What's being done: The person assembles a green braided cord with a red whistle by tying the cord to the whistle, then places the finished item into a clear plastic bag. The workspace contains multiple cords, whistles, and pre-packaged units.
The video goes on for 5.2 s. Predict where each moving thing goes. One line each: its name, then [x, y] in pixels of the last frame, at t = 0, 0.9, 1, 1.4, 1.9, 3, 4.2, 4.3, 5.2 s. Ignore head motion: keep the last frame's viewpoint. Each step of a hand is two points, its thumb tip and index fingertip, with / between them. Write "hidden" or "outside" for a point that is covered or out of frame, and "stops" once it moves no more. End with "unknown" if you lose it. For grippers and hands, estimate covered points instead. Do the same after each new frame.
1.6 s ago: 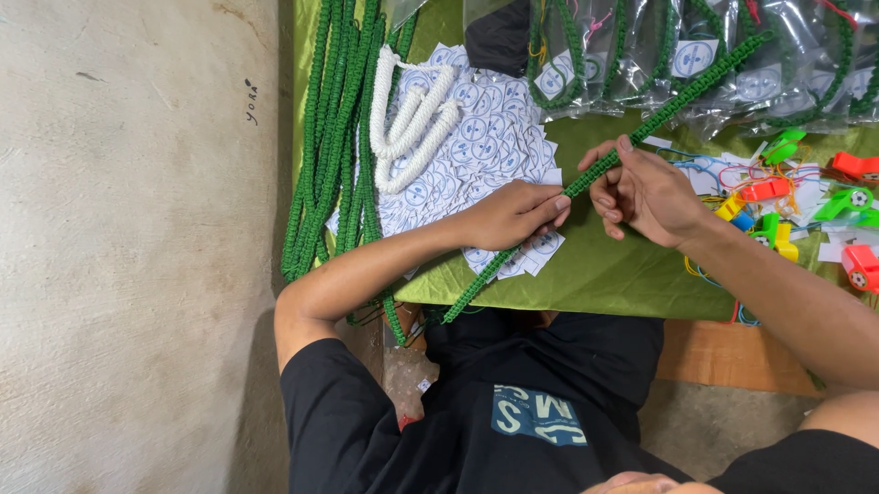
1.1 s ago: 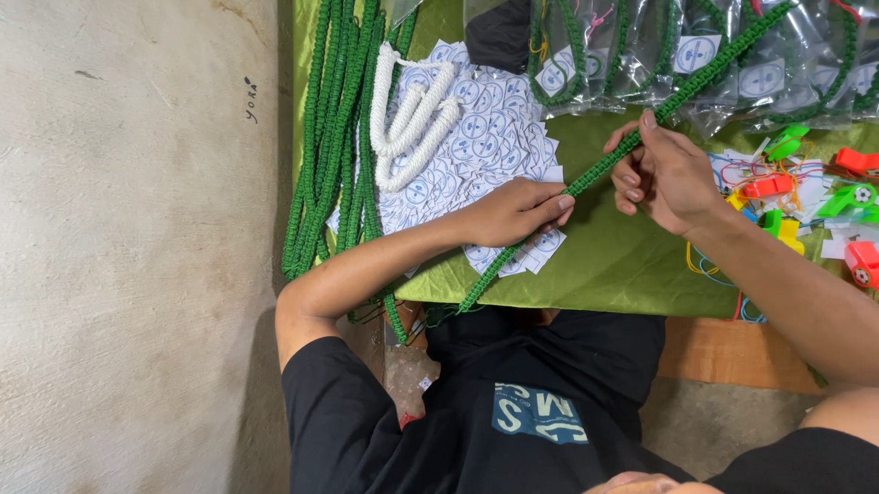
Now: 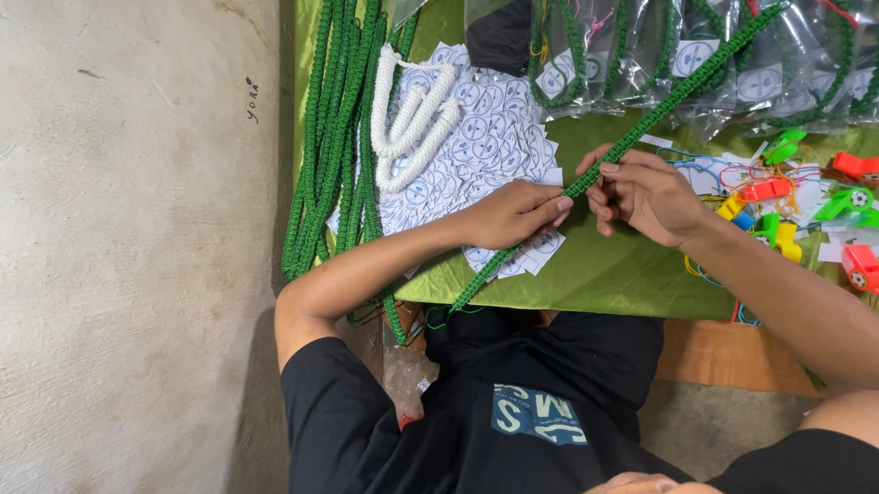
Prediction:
green braided cord: [610, 156] [611, 154] [611, 153] [622, 146] [626, 138] [638, 130] [652, 120] [656, 117] [662, 105]
right hand: [609, 166]/[584, 166] [604, 156]/[587, 164] [609, 149]/[588, 160] [625, 132]/[602, 146] [603, 154]/[576, 162] [605, 153]/[577, 167] [603, 164]/[576, 171] [612, 152]/[586, 159] [613, 147]/[587, 150]

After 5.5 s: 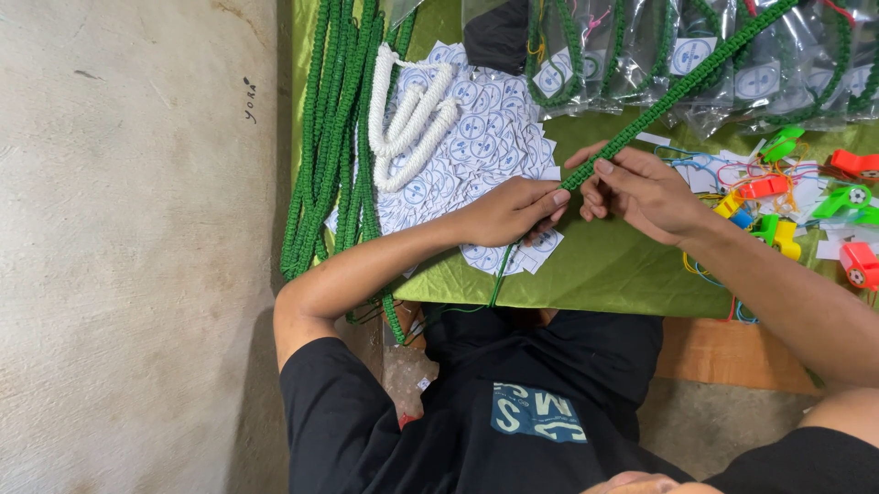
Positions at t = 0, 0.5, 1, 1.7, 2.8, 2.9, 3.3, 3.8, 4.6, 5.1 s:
green braided cord: [666, 104] [672, 99] [682, 93] [686, 89] [676, 73] [675, 76] [667, 84] [667, 104] [651, 120] [634, 138]
left hand: [562, 189]/[549, 223] [563, 191]/[549, 223] [562, 192]/[549, 225] [564, 196]/[556, 229] [558, 215]/[555, 241] [562, 223]/[551, 242] stops
right hand: [603, 161]/[574, 160] [603, 162]/[576, 165] [603, 163]/[576, 164] [618, 144]/[593, 147] [591, 162]/[592, 172] [592, 163]/[593, 171] [582, 177]/[580, 181] [610, 144]/[592, 161] stops

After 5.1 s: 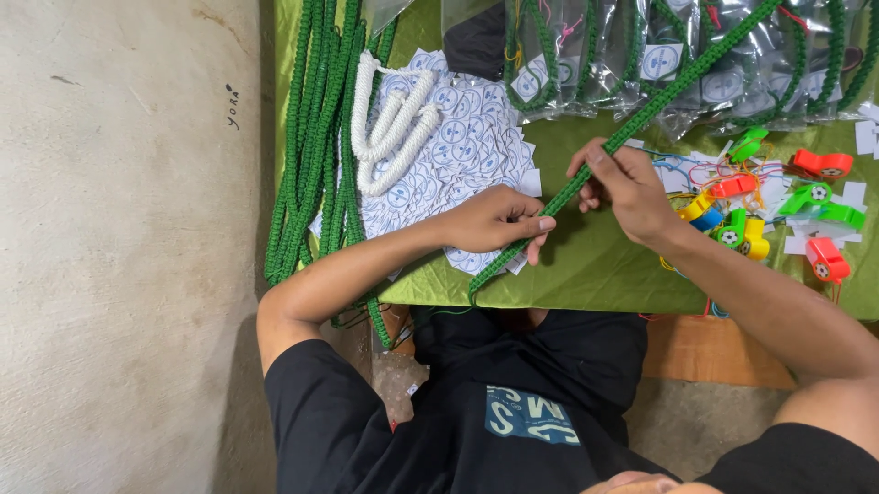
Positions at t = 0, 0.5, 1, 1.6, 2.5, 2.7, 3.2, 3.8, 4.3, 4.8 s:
green braided cord: [614, 143] [605, 154] [596, 159] [577, 174] [574, 183] [558, 201] [573, 184] [573, 189] [569, 194] [561, 205]
left hand: [549, 223]/[536, 248] [549, 226]/[536, 252] [548, 227]/[532, 252] [546, 225]/[530, 255] [549, 229]/[531, 254] [547, 228]/[532, 254] [546, 241]/[545, 243] [548, 248]/[540, 241] [550, 235]/[536, 244] [548, 237]/[538, 247]
right hand: [594, 146]/[571, 168] [610, 133]/[582, 156] [622, 123]/[588, 149] [586, 151]/[564, 170] [609, 134]/[583, 149] [587, 158]/[568, 169] [603, 144]/[583, 156] [601, 151]/[582, 161] [608, 141]/[586, 155] [616, 134]/[592, 147]

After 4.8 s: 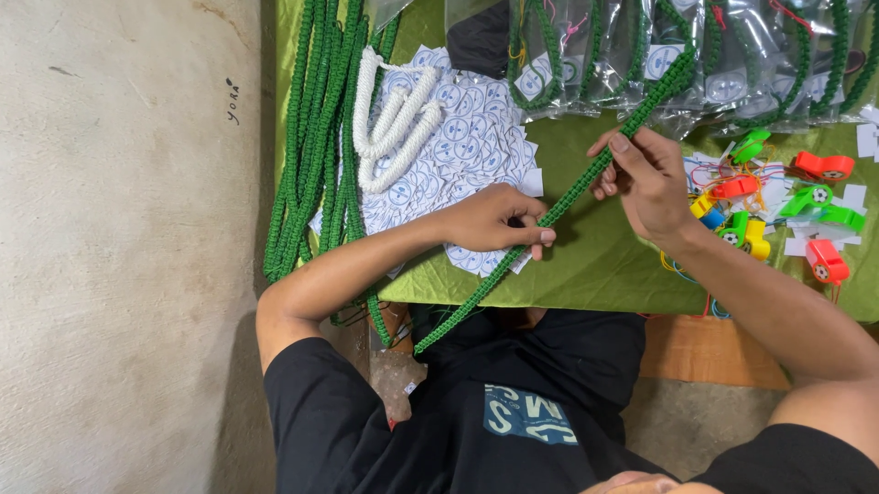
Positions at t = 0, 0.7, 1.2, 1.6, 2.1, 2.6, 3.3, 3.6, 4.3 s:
green braided cord: [563, 204] [544, 227] [531, 244] [522, 254] [510, 269] [495, 288] [485, 300] stops
red whistle with red string: [823, 166] [823, 166] [823, 166] [823, 166] [823, 166] [823, 166] [823, 166] [805, 171] [832, 137]
left hand: [549, 236]/[539, 246] [548, 235]/[538, 247] [549, 232]/[536, 248] [549, 231]/[537, 242] [548, 230]/[538, 242] [547, 225]/[541, 242] [548, 217]/[553, 233] [547, 218]/[551, 235] [557, 213]/[550, 241]
right hand: [619, 135]/[595, 147] [590, 163]/[576, 170] [597, 153]/[579, 161] [603, 143]/[582, 152] [598, 148]/[581, 160] [567, 183]/[566, 191] [674, 177]/[672, 166] [788, 134]/[801, 144] [828, 124]/[805, 130]

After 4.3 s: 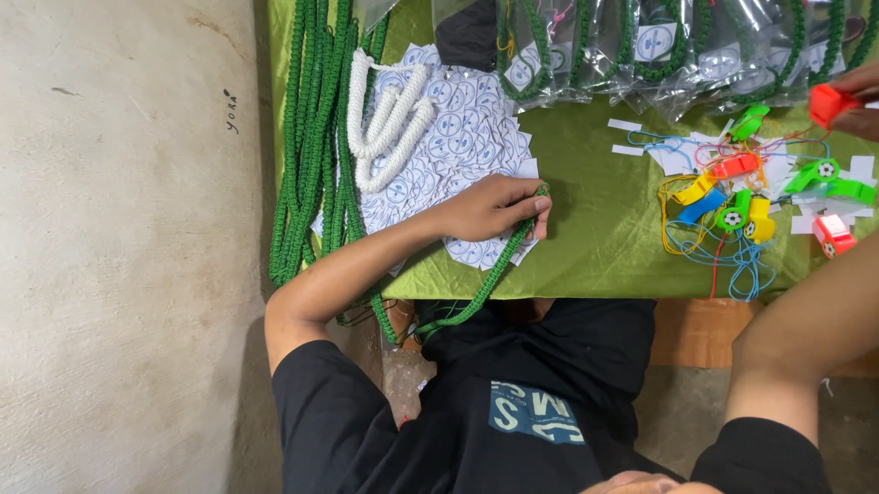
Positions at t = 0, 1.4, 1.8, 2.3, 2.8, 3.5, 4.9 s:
green braided cord: [481, 295] [459, 275] [459, 274] [455, 273] stops
red whistle with red string: [831, 104] [541, 186] [542, 183] [539, 182] [539, 181] [540, 181] [541, 173]
left hand: [545, 202]/[540, 231] [538, 193]/[519, 199] [535, 191]/[520, 197] [533, 188]/[522, 194] [532, 186]/[522, 193] [534, 189]/[523, 194] [531, 178]/[512, 192]
right hand: [826, 91]/[803, 99] [846, 45]/[825, 53] [680, 182]/[670, 163] [692, 164]/[675, 178] [678, 152]/[714, 156] [673, 180]/[676, 169] unknown

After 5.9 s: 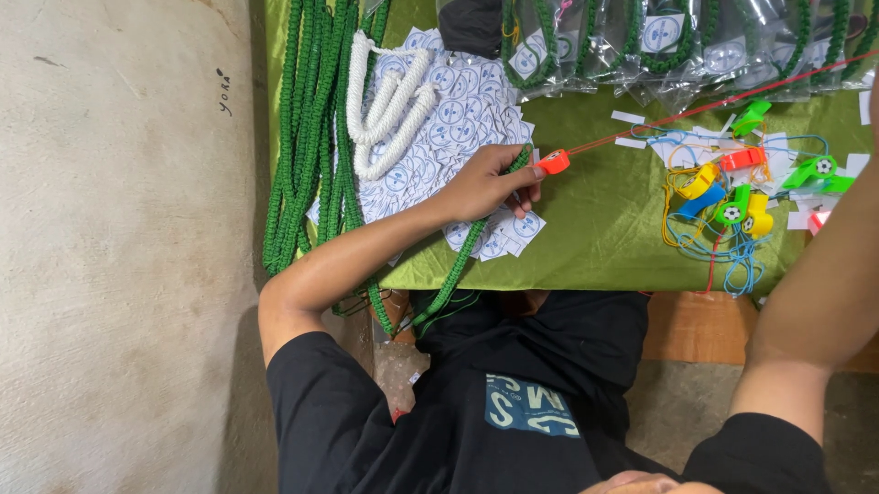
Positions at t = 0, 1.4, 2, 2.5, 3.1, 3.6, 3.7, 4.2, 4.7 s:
red whistle with red string: [554, 163] [573, 172] [568, 176] [570, 174] [553, 193] [550, 192] [550, 184] [551, 182] [550, 165]
left hand: [542, 174]/[531, 189] [540, 181]/[544, 187] [544, 191]/[550, 192] [544, 191]/[560, 160] [549, 186]/[553, 175] [546, 182]/[553, 174] [545, 182]/[551, 174] [546, 182]/[560, 174] [520, 151]/[540, 161]
right hand: [877, 34]/[860, 21] [563, 181]/[563, 170] [566, 189]/[570, 185] [656, 93]/[681, 84] [676, 80]/[701, 66] [574, 156]/[566, 155] [582, 146]/[575, 148] [584, 143]/[573, 146] [568, 161]/[562, 173]

